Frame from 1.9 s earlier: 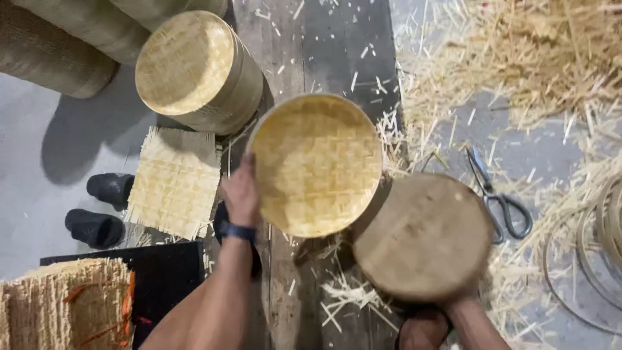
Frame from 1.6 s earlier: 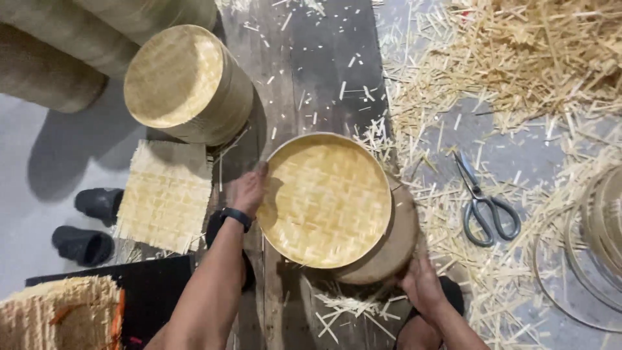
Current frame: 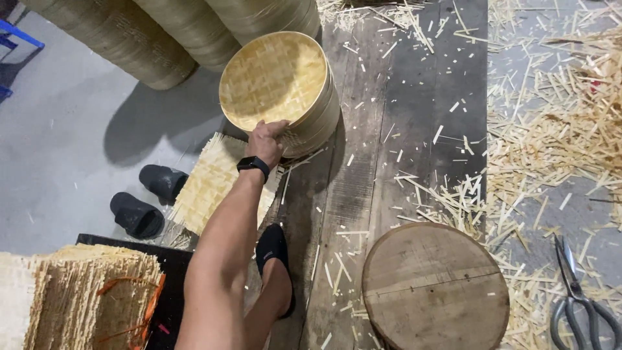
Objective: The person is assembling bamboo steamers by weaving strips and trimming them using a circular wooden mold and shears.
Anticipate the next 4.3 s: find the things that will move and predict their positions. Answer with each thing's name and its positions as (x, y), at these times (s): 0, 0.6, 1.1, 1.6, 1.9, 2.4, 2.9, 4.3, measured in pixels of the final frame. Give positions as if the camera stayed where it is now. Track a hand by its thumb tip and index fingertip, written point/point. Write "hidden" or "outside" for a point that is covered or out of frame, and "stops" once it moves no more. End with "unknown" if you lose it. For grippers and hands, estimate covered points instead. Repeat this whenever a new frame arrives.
woven bamboo mat: (214, 187) (222, 189) (147, 74) (461, 299) (460, 301) (432, 288) (480, 294) (437, 286)
left hand: (276, 137)/(288, 122) (267, 194)/(260, 198) (126, 115)/(141, 150) (405, 346)/outside (371, 258)/(343, 248) (361, 262)/(354, 266) (426, 338)/(424, 337) (425, 349)/(427, 283)

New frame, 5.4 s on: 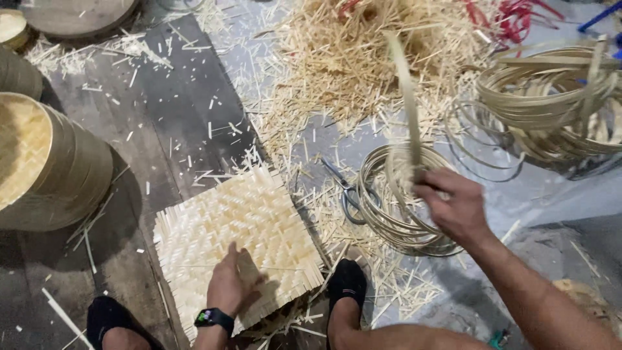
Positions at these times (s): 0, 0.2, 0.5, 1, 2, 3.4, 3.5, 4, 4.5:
woven bamboo mat: (239, 249) (237, 257) (237, 257) (237, 257) (237, 257) (244, 228) (240, 221) (245, 226) (247, 222)
thin bamboo hoop: (408, 112) (244, 132) (238, 239) (251, 233) (250, 242) (264, 239) stops
left hand: (269, 286)/(233, 245) (217, 231)/(251, 225) (138, 251)/(160, 252) (168, 259)/(178, 268) (197, 275)/(191, 270) (230, 191)/(237, 194) (225, 193)/(232, 196) (233, 186)/(232, 202) (229, 184)/(228, 193)
right hand: (414, 188)/(411, 181) (307, 223)/(302, 226) (301, 147)/(292, 170) (295, 171)/(291, 192) (294, 211)/(294, 202) (260, 311)/(245, 284) (254, 310)/(242, 283) (245, 185)/(251, 194) (274, 176)/(280, 185)

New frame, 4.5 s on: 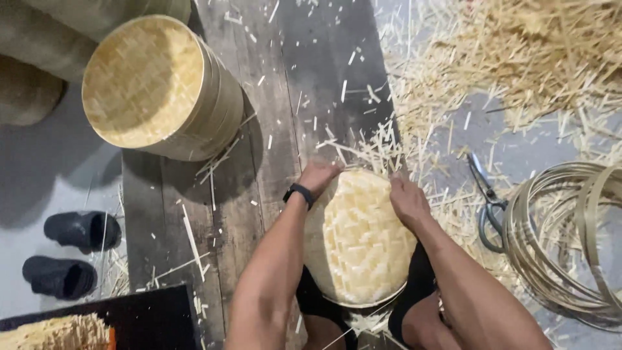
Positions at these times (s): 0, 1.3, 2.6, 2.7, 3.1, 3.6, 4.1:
round wooden mold: hidden hidden (353, 265) (350, 255) (358, 242) (359, 247) (365, 259)
woven bamboo mat: (362, 236) (360, 248) (385, 222) (381, 209) (401, 201) (400, 210) (452, 338)
thin bamboo hoop: (360, 238) (351, 226) (353, 267) (350, 257) (358, 245) (359, 249) (365, 260)
metal shears: (489, 202) (489, 202) (484, 218) (483, 208) (456, 242) (438, 219) (427, 218)
left hand: (339, 167)/(334, 175) (279, 221)/(290, 228) (371, 229)/(317, 225) (376, 224)/(321, 223) (398, 245)/(372, 211) (400, 256)/(377, 212) (396, 281)/(393, 232)
right hand: (395, 173)/(396, 181) (433, 224)/(426, 226) (484, 244)/(502, 220) (479, 240)/(503, 222) (455, 265)/(471, 255) (439, 233)/(459, 220) (424, 230)/(448, 211)

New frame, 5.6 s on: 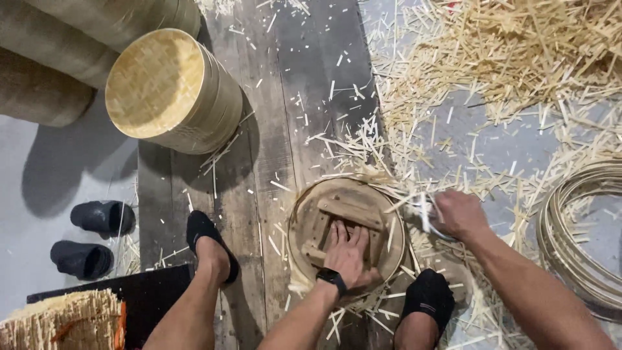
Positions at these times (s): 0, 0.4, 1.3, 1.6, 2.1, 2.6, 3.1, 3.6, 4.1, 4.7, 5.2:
round wooden mold: (347, 238) (346, 240) (344, 239) (348, 240) (347, 236) (348, 240) (347, 241) (348, 244) (346, 244) (349, 246) (352, 252)
woven bamboo mat: (364, 179) (292, 268) (285, 220) (293, 207) (305, 188) (326, 179) (365, 180) hidden hidden hidden hidden
thin bamboo hoop: (347, 239) (346, 241) (344, 240) (348, 240) (347, 236) (348, 240) (347, 242) (348, 245) (346, 245) (349, 247) (350, 253)
metal shears: (418, 207) (410, 203) (408, 203) (398, 197) (399, 194) (402, 200) (412, 203) (423, 206) (424, 209) (445, 191) (483, 202)
left hand: (381, 268)/(360, 223) (364, 281)/(362, 234) (377, 248)/(348, 205) (378, 264)/(357, 213) (363, 276)/(366, 223) (379, 239)/(344, 217) (380, 268)/(355, 223) (357, 286)/(361, 236) (341, 281)/(366, 246) (358, 275)/(361, 250) (375, 196)/(365, 197)
right hand: (430, 217)/(441, 207) (423, 211)/(434, 211) (430, 212)/(436, 207) (413, 204)/(422, 195) (414, 206)/(424, 203) (417, 208)/(428, 208) (430, 217)/(440, 216) (428, 219)/(444, 210) (433, 220)/(447, 207) (443, 213)/(448, 206) (402, 241)/(405, 245)

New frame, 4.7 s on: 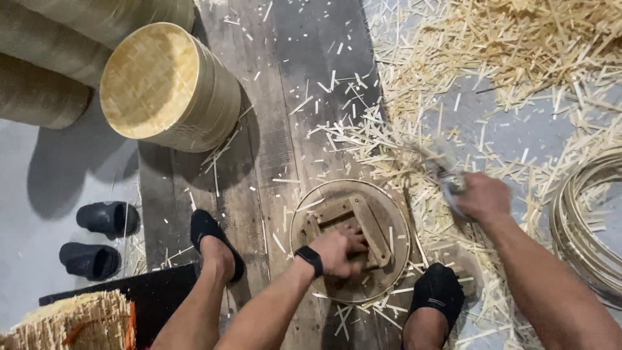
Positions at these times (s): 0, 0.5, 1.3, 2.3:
round wooden mold: (350, 240) (354, 246) (355, 238) (371, 211)
thin bamboo hoop: (350, 241) (352, 247) (356, 240) (353, 205)
metal shears: (445, 180) (485, 190) stops
left hand: (359, 269)/(362, 243) (374, 189)/(365, 190) (308, 206)/(305, 207) (338, 254)/(322, 243)
right hand: (444, 202)/(449, 195) (403, 232)/(407, 237) (409, 245)/(411, 246) (378, 216)/(359, 206)

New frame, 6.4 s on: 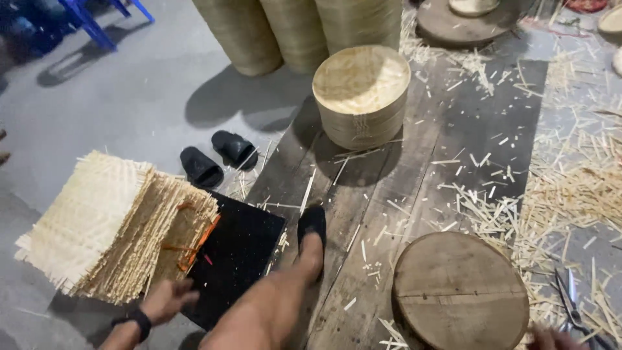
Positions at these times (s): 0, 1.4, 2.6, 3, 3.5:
woven bamboo mat: (361, 80) (316, 91) (293, 69) (293, 69) hidden
thin bamboo hoop: (361, 82) (316, 92) (293, 70) (293, 70) hidden
stack of round bamboo trays: (362, 100) (323, 103) (314, 92) stops
stack of woven bamboo mats: (107, 226) (107, 226) (107, 226) (139, 210) (135, 203)
left hand: (200, 290)/(195, 276) (273, 127)/(288, 130) (159, 213)/(98, 215) (93, 248)/(107, 251) (109, 252)/(125, 248)

